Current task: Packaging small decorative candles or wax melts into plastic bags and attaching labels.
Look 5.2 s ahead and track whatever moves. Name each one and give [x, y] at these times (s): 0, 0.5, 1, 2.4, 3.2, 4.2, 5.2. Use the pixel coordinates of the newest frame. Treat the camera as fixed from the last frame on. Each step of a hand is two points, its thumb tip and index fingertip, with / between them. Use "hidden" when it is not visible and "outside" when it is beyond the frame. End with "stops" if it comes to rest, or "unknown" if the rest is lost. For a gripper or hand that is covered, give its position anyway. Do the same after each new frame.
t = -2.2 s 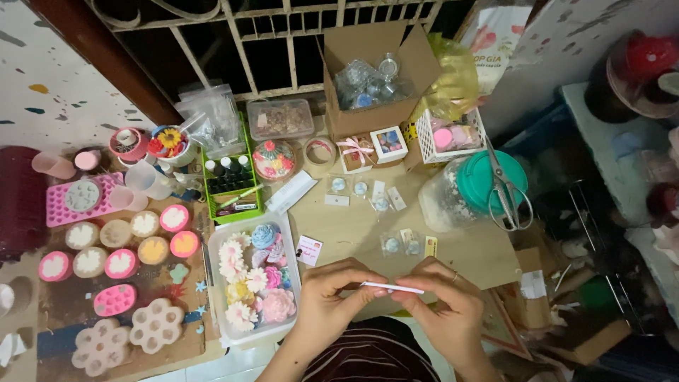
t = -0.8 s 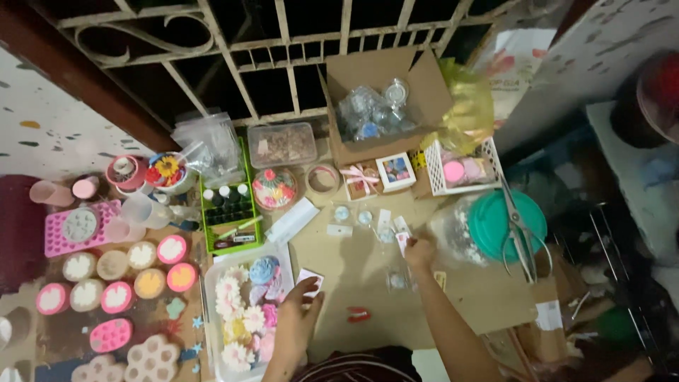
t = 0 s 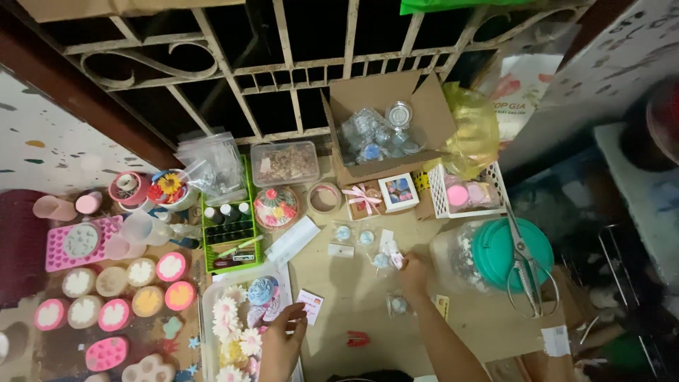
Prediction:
pink and white printed label: [398, 260] [428, 235] [419, 304] [384, 380] [414, 246] [399, 325] [391, 314]
clear bag with blue candle: [382, 260] [426, 249] [381, 316] [368, 354] [338, 311] [360, 345] [352, 318]
left hand: [304, 320]/[302, 305] [297, 328]/[297, 312] [369, 316]/[385, 314] [350, 345]/[363, 309] [346, 311]/[344, 289] [372, 347]/[371, 321] [384, 339]/[381, 330]
right hand: [406, 261]/[404, 259] [431, 259]/[431, 254] [428, 304]/[430, 303] [394, 378]/[397, 374] [416, 241]/[423, 243] [412, 326]/[411, 316] [404, 319]/[403, 311]

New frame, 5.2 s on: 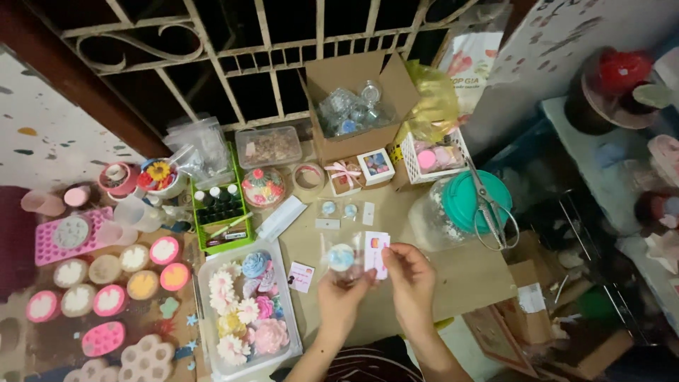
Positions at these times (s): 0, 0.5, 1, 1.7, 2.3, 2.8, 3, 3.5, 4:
pink and white printed label: [377, 255] [332, 244] [350, 256] [382, 274] [370, 278] [388, 261] [392, 257] [403, 248] [403, 248]
clear bag with blue candle: [342, 258] [301, 250] [316, 255] [355, 269] [350, 277] [379, 245] [403, 232] stops
small red stapler: [351, 295] [351, 295] [368, 290] [391, 283] [378, 289] [392, 247] [407, 245] [353, 276] [353, 276]
left hand: [372, 276]/[369, 271] [332, 271]/[332, 272] [342, 273]/[341, 271] [366, 293]/[359, 287] [359, 296]/[354, 287] [330, 302]/[314, 290] [302, 305]/[294, 295] [287, 311]/[281, 304] [280, 317]/[278, 308]
right hand: [387, 254]/[386, 249] [385, 248]/[381, 242] [361, 294]/[356, 278] [386, 289]/[377, 274] [376, 295]/[366, 281] [390, 248]/[384, 246] [397, 246]/[401, 239] [326, 286]/[323, 262] [303, 276]/[302, 266]

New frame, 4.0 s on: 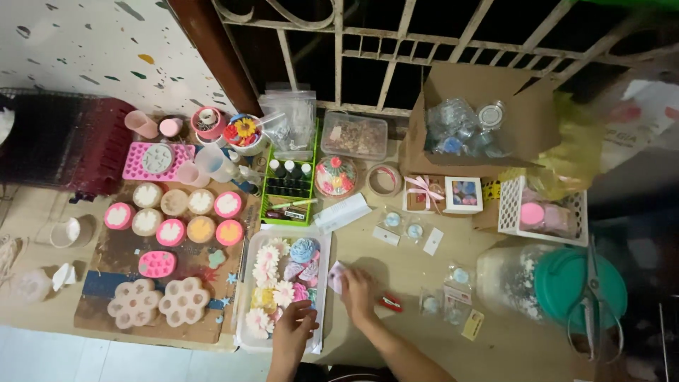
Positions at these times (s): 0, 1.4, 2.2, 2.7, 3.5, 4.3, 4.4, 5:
pink and white printed label: [337, 277] outside outside outside [429, 238] [426, 315] [464, 303] [435, 339]
clear bag with blue candle: [416, 231] [416, 231] [416, 231] [416, 231] [416, 231] [389, 300] [381, 302] [384, 325]
left hand: [309, 316]/[309, 304] outside/[419, 372] outside [400, 380]/[404, 376] [317, 297]/[313, 281] [390, 308]/[395, 290] [389, 305]/[391, 287] [398, 330]/[397, 309]
right hand: [342, 279]/[345, 270] outside/[442, 376] outside [409, 380]/[411, 372] [434, 236]/[434, 232] [440, 321]/[438, 313] [460, 315]/[457, 305] [439, 345]/[435, 331]

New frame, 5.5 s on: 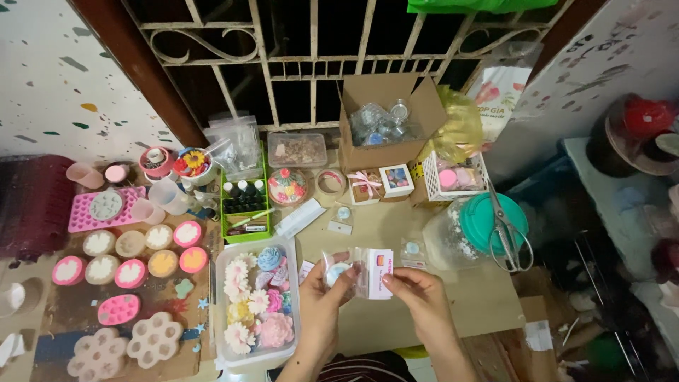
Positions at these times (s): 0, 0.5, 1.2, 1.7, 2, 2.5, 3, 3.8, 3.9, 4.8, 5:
small red stapler: hidden hidden hidden hidden hidden [384, 297] [377, 300] [358, 303] stops
pink and white printed label: [380, 274] [379, 275] [386, 270] [357, 265] [355, 269] [368, 281] [381, 293] [330, 278] [334, 281] [396, 236] [396, 236]
clear bag with blue candle: [341, 275] [340, 275] [348, 266] [323, 265] [318, 267] [337, 271] [351, 284] [300, 276] [305, 277] [397, 255] [397, 255]
left hand: [351, 273]/[347, 257] [349, 270]/[349, 259] [343, 286]/[352, 262] [347, 279]/[348, 278] [341, 284]/[344, 286] [349, 293]/[347, 292] [361, 305]/[357, 297] [325, 290]/[323, 295] [328, 290]/[325, 298] [278, 320]/[279, 314] [281, 322]/[281, 316]
right hand: [388, 282]/[385, 276] [386, 283]/[384, 277] [390, 279]/[388, 272] [361, 278]/[358, 269] [355, 288]/[349, 283] [392, 297]/[381, 282] [382, 301]/[374, 293] [353, 307]/[359, 293] [357, 295]/[362, 285] [319, 284]/[320, 261] [310, 286]/[311, 265]

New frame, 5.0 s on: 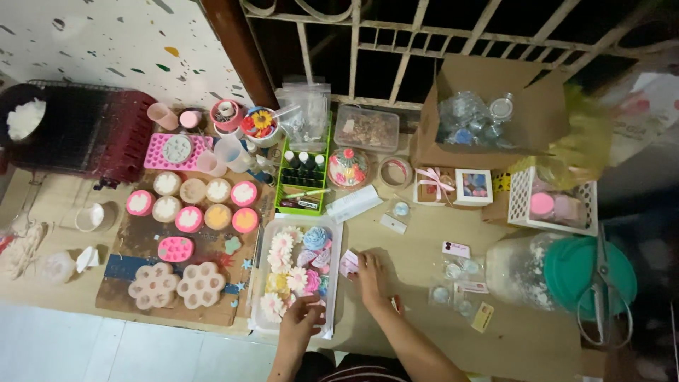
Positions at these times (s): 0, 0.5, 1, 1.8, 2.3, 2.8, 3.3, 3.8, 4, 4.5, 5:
pink and white printed label: [350, 264] [347, 278] [368, 221] [299, 195] stops
pink and white printed label: hidden hidden [335, 263] [283, 239] [368, 294] [421, 299] [440, 361] [443, 376] [443, 377] [436, 367] [396, 321]
left hand: [317, 307]/[317, 299] [331, 295]/[326, 283] [328, 272]/[332, 260] [270, 245]/[279, 252] [351, 289]/[339, 269] [409, 307]/[398, 303] [424, 374]/[424, 337] [427, 376]/[431, 364] [430, 377]/[431, 370] [426, 371]/[426, 360] [391, 310]/[392, 307]
right hand: [352, 274]/[358, 254] [362, 274]/[362, 261] [382, 228]/[381, 221] [312, 196]/[313, 195] [387, 281]/[384, 259] [413, 327]/[446, 297] [429, 364]/[447, 339] [437, 380]/[449, 366] [439, 378]/[448, 365] [450, 371]/[453, 357] [396, 313]/[400, 310]

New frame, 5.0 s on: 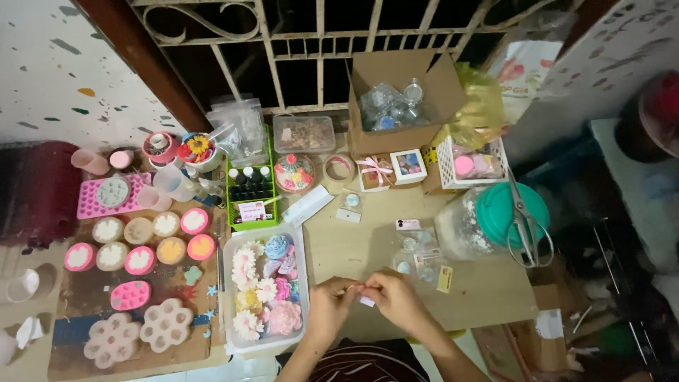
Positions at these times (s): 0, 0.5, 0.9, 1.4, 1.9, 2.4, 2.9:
pink and white printed label: [366, 296] [352, 220] [347, 232] [404, 237] [382, 262] [384, 267] [390, 264]
clear bag with blue candle: [352, 202] [352, 207] [351, 241] [346, 267] [345, 275] [346, 280] [355, 273]
left hand: [359, 288]/[359, 284] [285, 282]/[286, 273] [302, 264]/[308, 264] [344, 259]/[342, 251] [348, 267]/[343, 257] [352, 272]/[346, 261] [340, 301]/[351, 258]
right hand: [364, 290]/[368, 286] [355, 218]/[354, 221] [352, 229]/[352, 227] [409, 239]/[403, 236] [393, 264]/[391, 258] stops

